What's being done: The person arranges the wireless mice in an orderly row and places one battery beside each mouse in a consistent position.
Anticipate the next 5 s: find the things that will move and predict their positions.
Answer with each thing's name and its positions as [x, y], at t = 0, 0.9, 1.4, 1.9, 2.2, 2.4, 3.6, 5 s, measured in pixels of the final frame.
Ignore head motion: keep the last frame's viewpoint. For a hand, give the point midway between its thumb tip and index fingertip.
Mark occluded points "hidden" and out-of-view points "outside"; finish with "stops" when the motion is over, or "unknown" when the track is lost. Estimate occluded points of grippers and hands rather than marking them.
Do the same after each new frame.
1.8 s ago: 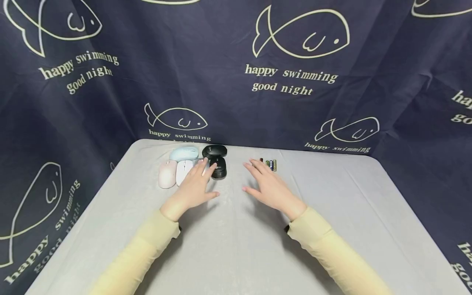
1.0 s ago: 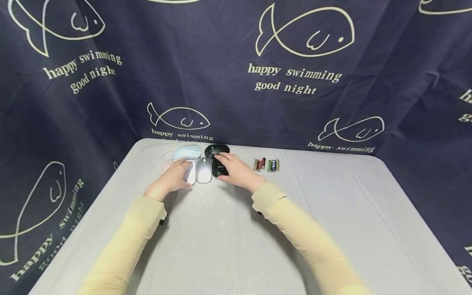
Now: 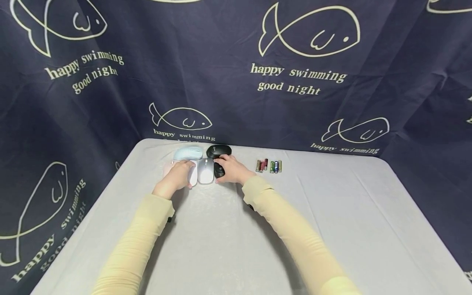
black wireless mouse with white logo: [221, 169] [222, 171] [226, 172] [228, 174] [228, 175] [228, 178] [227, 189] [227, 190]
right hand: [218, 171] [220, 174] [223, 175] [225, 177] [225, 179] [225, 181] [224, 193] [223, 194]

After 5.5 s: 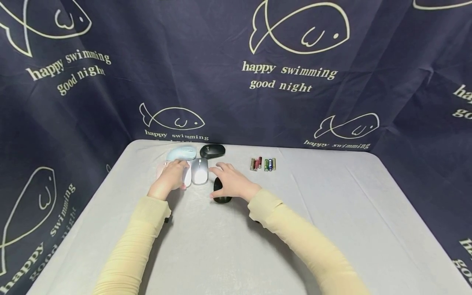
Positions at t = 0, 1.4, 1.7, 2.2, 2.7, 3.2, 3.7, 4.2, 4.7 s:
right hand: [213, 183] [199, 173] [197, 174] [197, 175] [198, 178] [198, 178] [197, 178] [197, 177] [200, 171]

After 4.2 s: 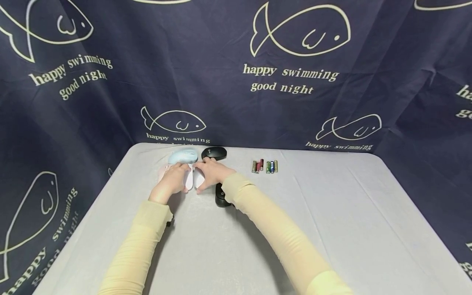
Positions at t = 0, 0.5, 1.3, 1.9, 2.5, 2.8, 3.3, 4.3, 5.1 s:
silver wireless mouse: [201, 176] [204, 173] [214, 166] [223, 162] [232, 162] [238, 165] [244, 169] [256, 184] [257, 192]
right hand: [199, 179] [202, 174] [212, 168] [221, 162] [230, 162] [235, 166] [241, 171] [254, 187] [255, 196]

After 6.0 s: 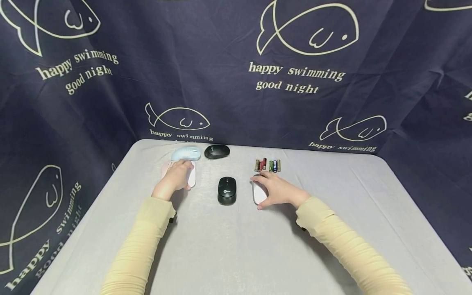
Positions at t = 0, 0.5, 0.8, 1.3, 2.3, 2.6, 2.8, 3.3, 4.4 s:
right hand: [259, 194] [259, 194] [259, 194] [259, 194] [250, 180] [246, 174] [244, 171] [237, 164] [224, 156]

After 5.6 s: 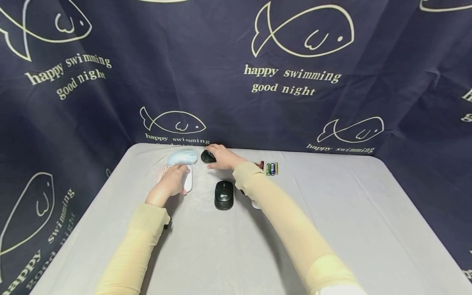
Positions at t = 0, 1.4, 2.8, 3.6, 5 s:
plain black oval wireless mouse: [212, 156] [211, 157] [214, 153] [224, 149] [245, 152]
right hand: [210, 157] [212, 157] [214, 153] [224, 151] [245, 153]

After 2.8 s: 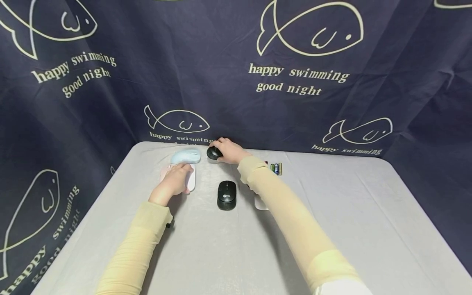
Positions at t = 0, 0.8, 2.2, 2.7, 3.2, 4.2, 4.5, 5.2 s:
plain black oval wireless mouse: [218, 152] [228, 149] [249, 152] [256, 159] [267, 161] [285, 177] [290, 183] [295, 191]
right hand: [217, 153] [228, 150] [249, 154] [256, 159] [269, 163] [287, 178] [292, 183] [297, 192]

